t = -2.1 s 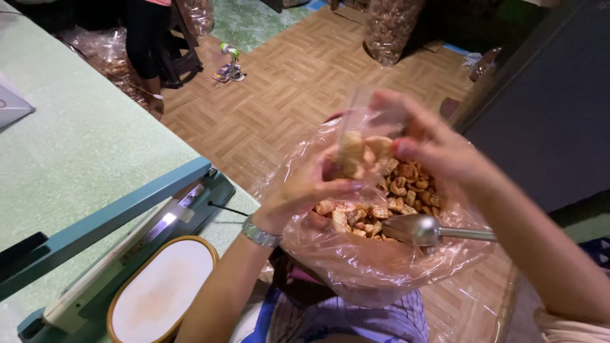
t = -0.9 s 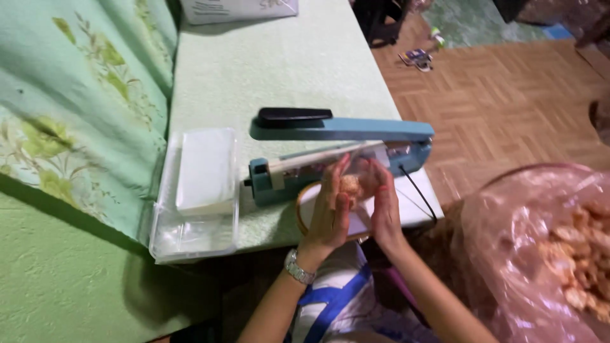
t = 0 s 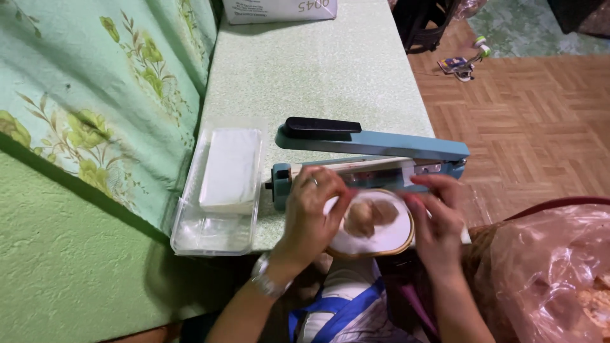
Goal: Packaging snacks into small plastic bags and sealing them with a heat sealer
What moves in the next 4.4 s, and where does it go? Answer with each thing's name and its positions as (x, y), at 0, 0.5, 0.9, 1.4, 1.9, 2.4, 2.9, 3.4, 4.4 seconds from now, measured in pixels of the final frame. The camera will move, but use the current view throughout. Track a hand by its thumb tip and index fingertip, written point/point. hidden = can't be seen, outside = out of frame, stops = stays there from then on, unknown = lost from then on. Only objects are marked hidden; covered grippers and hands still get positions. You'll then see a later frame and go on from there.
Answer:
small clear snack bag: (370, 212) (340, 214) (346, 200) (338, 209) (360, 199) (375, 205) (357, 213) (361, 210) (349, 216)
left hand: (353, 190)/(344, 195) (325, 172)/(313, 169) (323, 169)/(315, 172) (323, 176)/(309, 165) (370, 223)/(344, 174) (383, 230)/(356, 173) (339, 225)/(354, 178) (360, 197)/(358, 191) (350, 197)/(341, 199)
right hand: (410, 197)/(402, 194) (356, 179)/(357, 179) (359, 170)/(359, 168) (363, 176)/(363, 175) (420, 207)/(395, 171) (414, 221)/(400, 177) (387, 200)/(376, 181) (380, 191)/(375, 186) (393, 201)/(390, 188)

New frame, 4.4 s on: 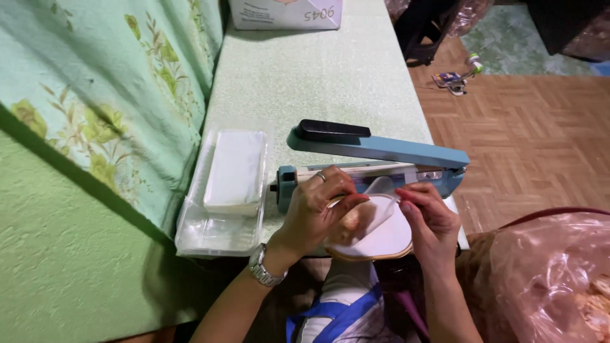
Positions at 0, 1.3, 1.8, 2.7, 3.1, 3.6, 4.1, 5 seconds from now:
small clear snack bag: (360, 215) (349, 222) (351, 203) (349, 201) (351, 202) (352, 209) (349, 209) (353, 200)
teal heat sealer with black-handled lever: (378, 146) (378, 146) (378, 146) (378, 146) (378, 146) (371, 162) (376, 165) (377, 166)
left hand: (365, 195)/(355, 197) (332, 181)/(325, 178) (332, 168)/(323, 171) (330, 170)/(348, 169) (329, 154)/(345, 162) (328, 141)/(337, 146) (331, 135)/(329, 137) (332, 130)/(318, 139)
right hand: (402, 202)/(399, 189) (368, 182)/(372, 183) (367, 171)/(368, 170) (381, 183)/(374, 176) (337, 65)/(331, 50) (289, 121)/(294, 95) (297, 106)/(304, 83) (364, 207)/(359, 177)

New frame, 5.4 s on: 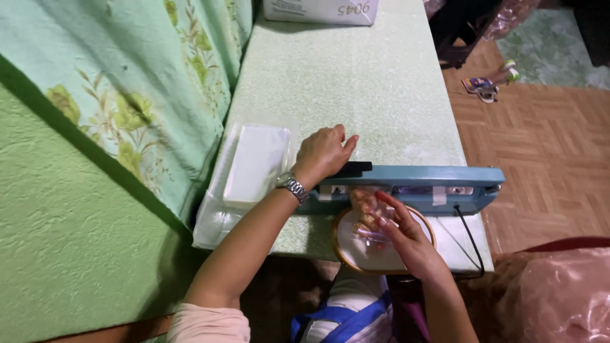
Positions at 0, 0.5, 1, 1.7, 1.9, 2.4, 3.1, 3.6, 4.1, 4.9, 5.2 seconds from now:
small clear snack bag: (369, 212) (369, 214) (368, 216) (367, 214) (367, 214) (365, 211) (363, 211) (361, 210) (364, 224) (387, 237) (543, 235)
teal heat sealer with black-handled lever: (400, 174) (402, 176) (403, 175) (402, 173) (403, 173) (404, 172) (413, 159) stops
left hand: (358, 139)/(342, 145) (357, 140)/(342, 145) (356, 140)/(342, 144) (355, 142)/(342, 144) (358, 132)/(345, 145) (358, 128)/(342, 145) (428, 126)/(423, 101) (354, 171)/(337, 168) (355, 211)/(326, 176) (406, 277)/(386, 219) (351, 256)/(340, 212)
right hand: (382, 221)/(378, 193) (384, 222)/(380, 194) (385, 224)/(381, 196) (384, 225)/(382, 195) (383, 226)/(384, 195) (385, 225)/(386, 194) (385, 227)/(381, 200) (382, 226)/(383, 196) (386, 255)/(385, 222) (404, 289)/(415, 262) (509, 263)/(544, 264)

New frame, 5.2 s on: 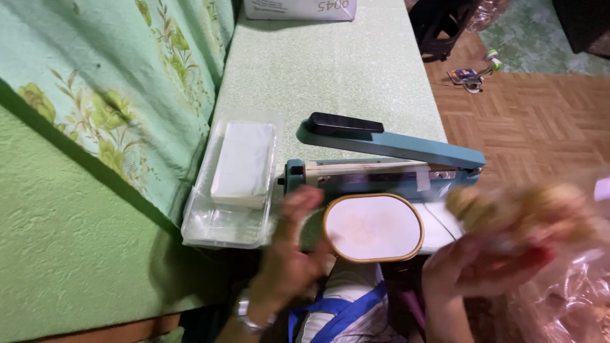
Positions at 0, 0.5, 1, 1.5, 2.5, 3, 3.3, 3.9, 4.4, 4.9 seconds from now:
small clear snack bag: (524, 214) (253, 75) (253, 75) (253, 75) (253, 75) hidden hidden hidden hidden hidden
small clear snack bag: hidden hidden (237, 210) (229, 231) outside outside outside (582, 265) (603, 284) outside
left hand: (331, 237)/(318, 195) (236, 195)/(240, 193) (238, 213)/(235, 198) (205, 237)/(216, 225) outside outside (597, 249)/(589, 234) (550, 256)/(545, 247) (602, 294)/outside outside
right hand: (486, 238)/(518, 236) (376, 176)/(434, 142) (342, 242)/(354, 201) (363, 263)/(367, 233) outside outside outside outside outside outside

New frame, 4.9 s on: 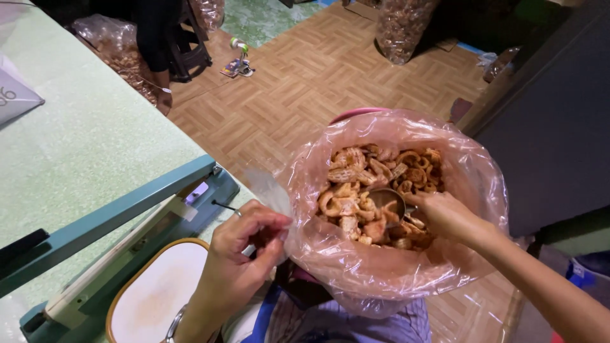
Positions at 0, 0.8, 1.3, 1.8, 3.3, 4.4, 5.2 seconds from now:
small clear snack bag: (271, 202) (352, 172) (361, 172) (368, 167) (378, 160) (397, 177) (392, 167)
metal scoop: (391, 203) (402, 209) (410, 216) (419, 195) (489, 168) (431, 236) (431, 236)
left hand: (282, 237)/(291, 226) (349, 189)/(357, 184) (357, 179)/(365, 191) (364, 176)/(379, 179) (383, 134)/(389, 122) (407, 150)/(396, 106) (370, 191)/(357, 129)
right hand: (425, 217)/(402, 203) (429, 223)/(418, 214) (440, 231)/(434, 212) (451, 215)/(446, 199) (534, 162)/(548, 163) (431, 190)/(423, 182) (438, 170)/(421, 168)

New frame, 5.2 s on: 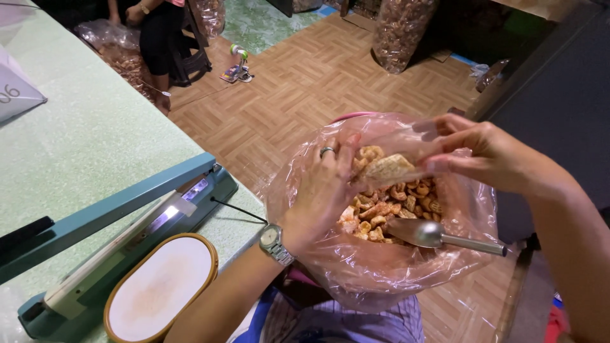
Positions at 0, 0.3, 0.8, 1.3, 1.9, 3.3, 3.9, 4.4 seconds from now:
small clear snack bag: (389, 164) (385, 168) (342, 154) (331, 166) (355, 180) (365, 163) (377, 165) (357, 156)
left hand: (368, 188)/(356, 128) (359, 177)/(362, 132) (360, 185)/(338, 134) (346, 199)/(339, 155) (358, 215)/(344, 156) (348, 173)/(352, 134) (375, 204)/(383, 166) (360, 178)/(336, 136)
right hand: (432, 166)/(416, 165) (414, 178)/(401, 171) (430, 133)/(421, 126) (376, 168)/(381, 169) (407, 169)/(399, 159) (384, 169)/(377, 171) (400, 131)/(399, 105) (397, 162)/(383, 145)

